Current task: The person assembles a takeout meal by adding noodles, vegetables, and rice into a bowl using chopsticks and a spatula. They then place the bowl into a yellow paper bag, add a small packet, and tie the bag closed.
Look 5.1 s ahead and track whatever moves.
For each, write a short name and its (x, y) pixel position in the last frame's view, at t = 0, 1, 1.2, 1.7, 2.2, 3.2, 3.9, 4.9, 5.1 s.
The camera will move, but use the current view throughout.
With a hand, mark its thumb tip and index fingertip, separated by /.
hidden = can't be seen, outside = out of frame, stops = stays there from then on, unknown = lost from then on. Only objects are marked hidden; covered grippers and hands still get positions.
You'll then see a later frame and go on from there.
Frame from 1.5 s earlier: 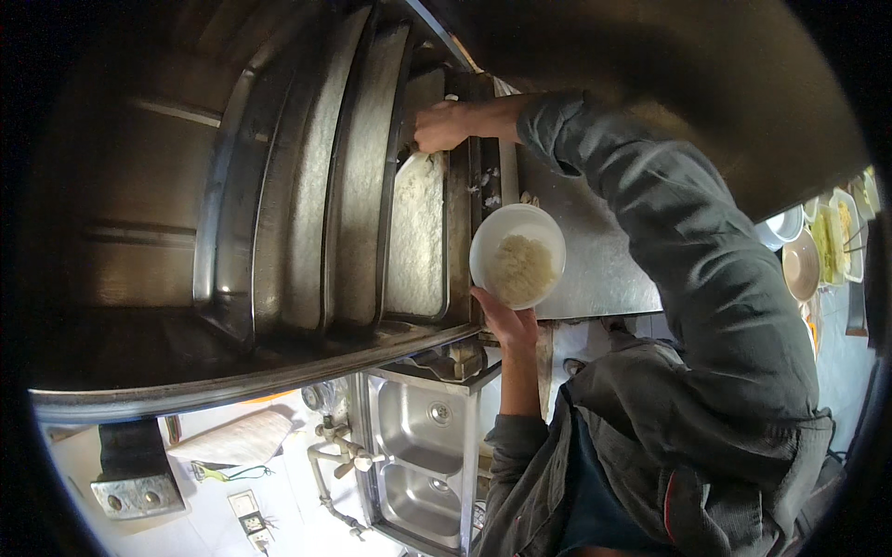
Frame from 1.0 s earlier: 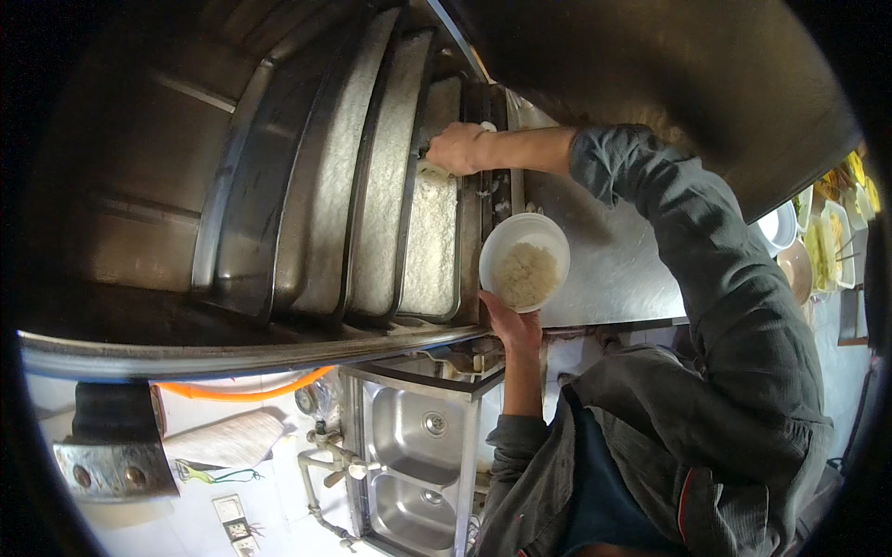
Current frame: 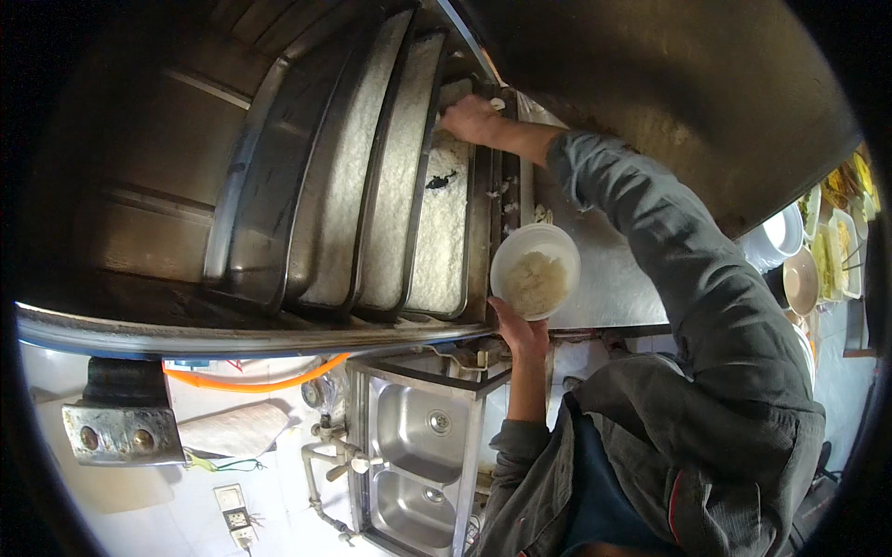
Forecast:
white bowl of rice: (532, 269) (529, 269) (516, 260) (510, 211) (517, 205) (533, 258) (533, 305) (534, 285) (527, 252)
white slotted rice spatula: (449, 114) (441, 151) (432, 167) (480, 163) (526, 191) (451, 125) (431, 171) (429, 162) (444, 162)
right hand: (459, 131)/(459, 130) (440, 160)/(454, 164) (434, 167)/(451, 176) (511, 163)/(521, 171) (588, 206)/(562, 181) (473, 138)/(473, 138) (453, 146)/(447, 143) (434, 165)/(443, 168) (459, 162)/(465, 173)

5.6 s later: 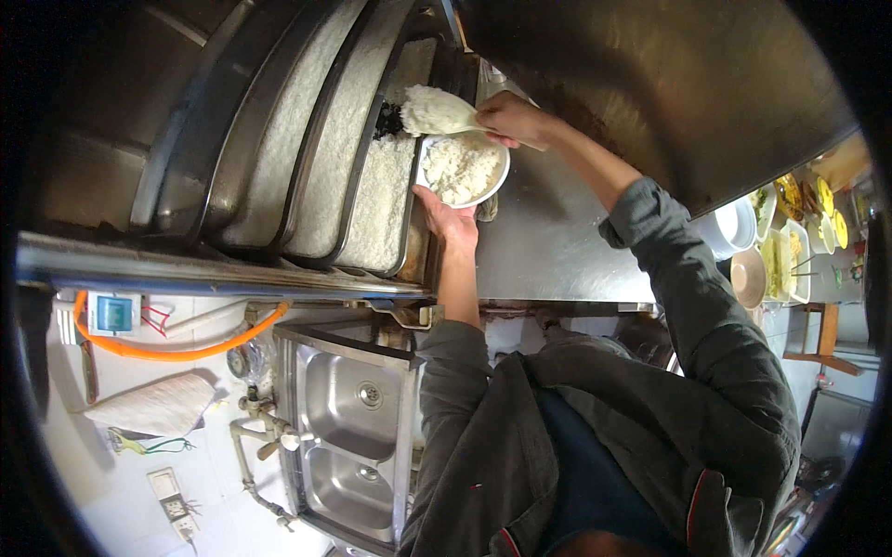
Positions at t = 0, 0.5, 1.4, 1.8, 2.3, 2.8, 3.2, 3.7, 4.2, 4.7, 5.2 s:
white bowl of rice: (463, 167) (482, 172) (512, 215) (504, 215) (495, 228) (510, 253) (538, 253) (527, 283) (449, 381) (465, 399) (492, 417)
white slotted rice spatula: (445, 114) (505, 153) (533, 223) (551, 234) (545, 243) (627, 260) (734, 239) stops
steel steamer cabinet door: (655, 84) (655, 84) (655, 84) (655, 84) (655, 84) (655, 84) (655, 84) (669, 143) (349, 154) (407, 85) (382, 69)
left hand: (415, 186)/(431, 167) (426, 190)/(441, 175) (449, 219)/(477, 206) (441, 233)/(464, 218) (436, 243)/(458, 226) (451, 258)/(476, 238) (479, 245)/(508, 231) (471, 278)/(503, 260) (398, 380)/(428, 356) (412, 386)/(447, 373) (446, 398)/(487, 383)
right hand: (481, 122)/(484, 132) (562, 191)/(540, 164) (601, 242)/(565, 218) (620, 255)/(584, 228) (616, 260)/(581, 230) (670, 307)/(663, 286) (725, 257)/(723, 260) (717, 183)/(704, 169) (439, 243)/(449, 214) (497, 186)/(533, 144) (159, 109)/(318, 39)

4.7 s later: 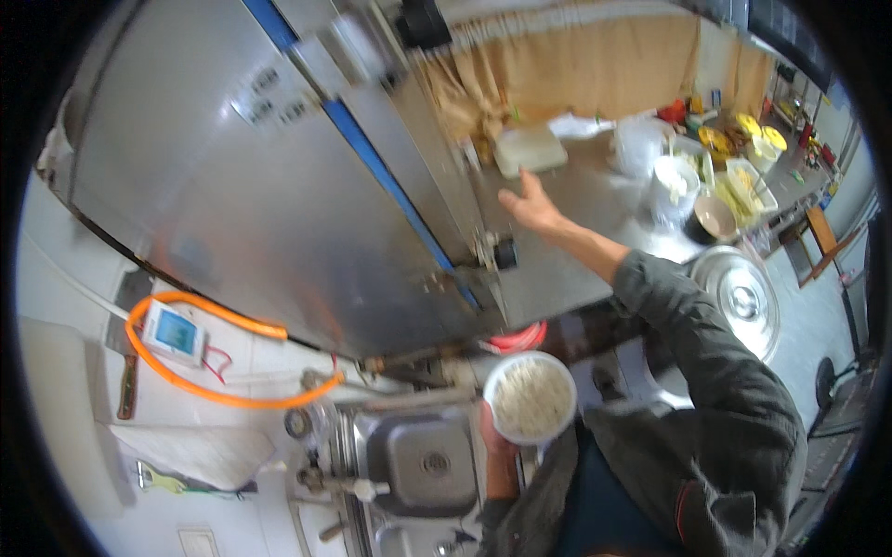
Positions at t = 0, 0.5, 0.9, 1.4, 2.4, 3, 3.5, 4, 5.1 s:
white bowl of rice: (530, 397) (556, 400) (655, 386) (765, 391) (802, 300) (813, 233) (788, 190) (775, 192) (785, 166)
left hand: (478, 402)/(505, 382) (513, 390)/(543, 372) (615, 378)/(639, 355) (741, 368)/(752, 366) (783, 295)/(789, 286) (801, 224)/(803, 217) (769, 190)/(766, 193) (779, 189)/(774, 187) (776, 143)/(766, 145)
right hand: (494, 188)/(504, 165) (437, 63)/(429, 82) (709, 326)/(677, 325) (795, 383)/(779, 372) (817, 280)/(803, 283) (821, 229)/(812, 234) (795, 190)/(789, 196) (776, 185)/(769, 186) unknown

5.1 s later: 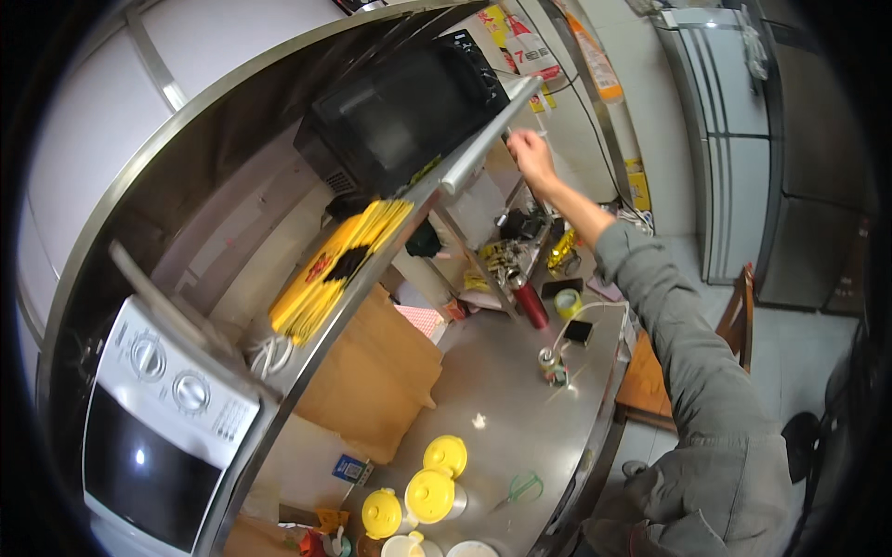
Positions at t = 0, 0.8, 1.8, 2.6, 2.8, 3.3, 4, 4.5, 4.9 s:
black microwave door: (404, 111) (412, 126) (447, 150) (447, 150) (447, 150) (447, 150) hidden hidden hidden
white pot with yellow handles: hidden hidden hidden hidden (554, 207) (519, 511) (459, 529) (451, 535) (451, 535)
yellow pot lid: hidden hidden hidden hidden (549, 177) (516, 502) (452, 525) (447, 528) (426, 535)
left hand: outside (438, 211)/(428, 196) (479, 312)/(457, 293) (506, 511)/(512, 506) outside outside outside outside outside
right hand: (515, 165)/(511, 166) (507, 83)/(500, 82) (497, 130)/(493, 135) (580, 117)/(576, 123) (619, 178)/(611, 185) (558, 479)/(552, 489) (476, 514)/(476, 514) (447, 535)/(436, 525) (418, 543)/(419, 540)

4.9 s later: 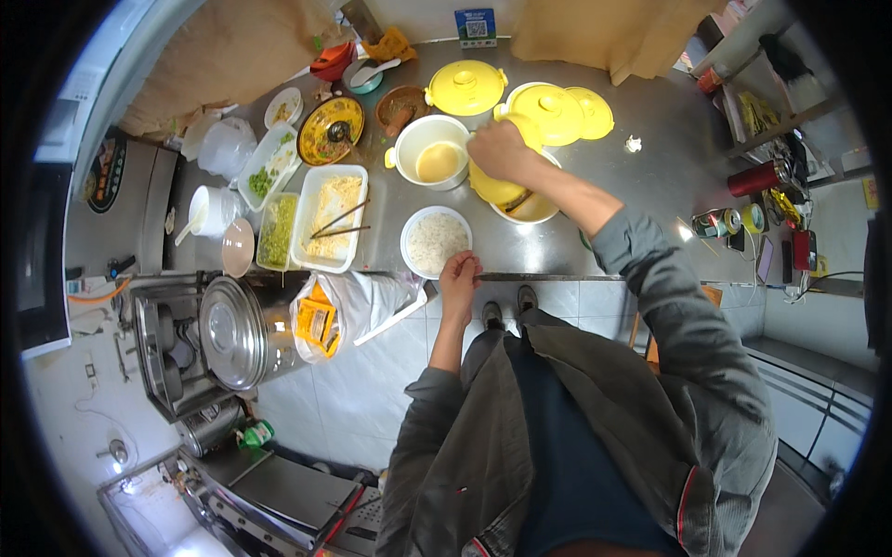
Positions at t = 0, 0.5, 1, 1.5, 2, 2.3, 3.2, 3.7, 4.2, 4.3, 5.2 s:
yellow pot lid: (503, 159) (427, 151) stops
yellow food pouch: (519, 203) (519, 203) (517, 179) (514, 177) (509, 174) (522, 185) (399, 260) (386, 279) (363, 281) (366, 281) (398, 296)
left hand: (469, 260)/(472, 254) (465, 293)/(467, 289) (482, 271)/(485, 266) (473, 269)/(476, 265) (521, 179)/(515, 145) (531, 168)/(532, 152) (430, 235)/(419, 225) (424, 228)/(421, 223) (409, 228)/(409, 225) (414, 237)/(413, 235) (427, 272)/(425, 268)
right hand: (484, 155)/(486, 153) (483, 131)/(486, 131) (500, 171)/(506, 182) (497, 165)/(501, 172) (549, 164)/(550, 162) (539, 160)/(541, 160) (493, 216)/(492, 213) (478, 232)/(484, 230) (457, 233)/(460, 232) (457, 236)/(459, 233) (459, 304)/(462, 301)

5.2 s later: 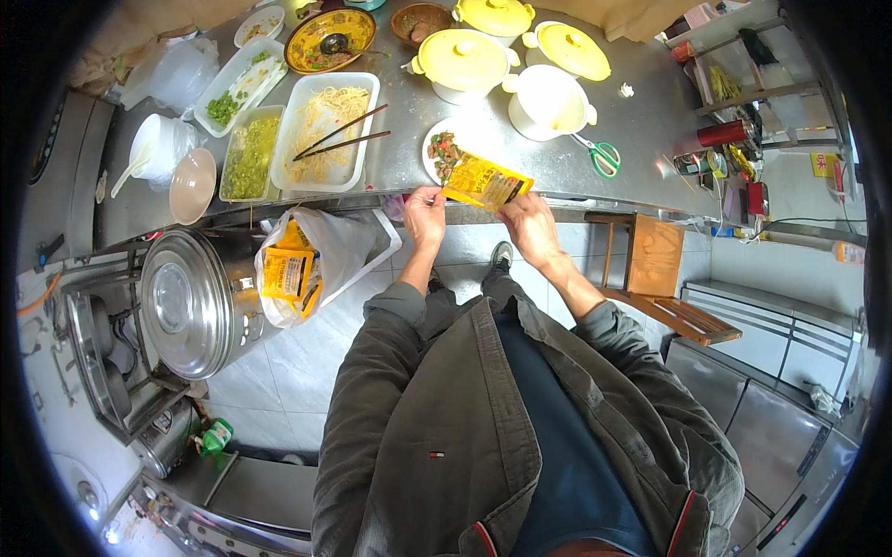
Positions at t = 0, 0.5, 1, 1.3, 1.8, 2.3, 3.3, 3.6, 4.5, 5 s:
yellow food pouch: (486, 182) (479, 186) (472, 170) (480, 194) (482, 186) (508, 166) (491, 200) (334, 282) (293, 267) (293, 267)
left hand: (443, 193)/(441, 189) (441, 178)/(440, 176) (443, 167)/(433, 163) (444, 183)/(433, 181) (453, 188)/(452, 194) (484, 189)/(482, 194) (462, 230)/(460, 231) (318, 311)/(319, 308) (369, 382)/(362, 378) (350, 335)/(351, 331)
right hand: (503, 216)/(506, 213) (521, 173)/(519, 184) (512, 152)/(511, 159) (519, 179)/(517, 188) (510, 155)/(515, 161) (529, 129)/(537, 128) (532, 182)/(529, 190) (428, 241)/(423, 231) (368, 127)/(379, 122) (332, 133)/(331, 137)

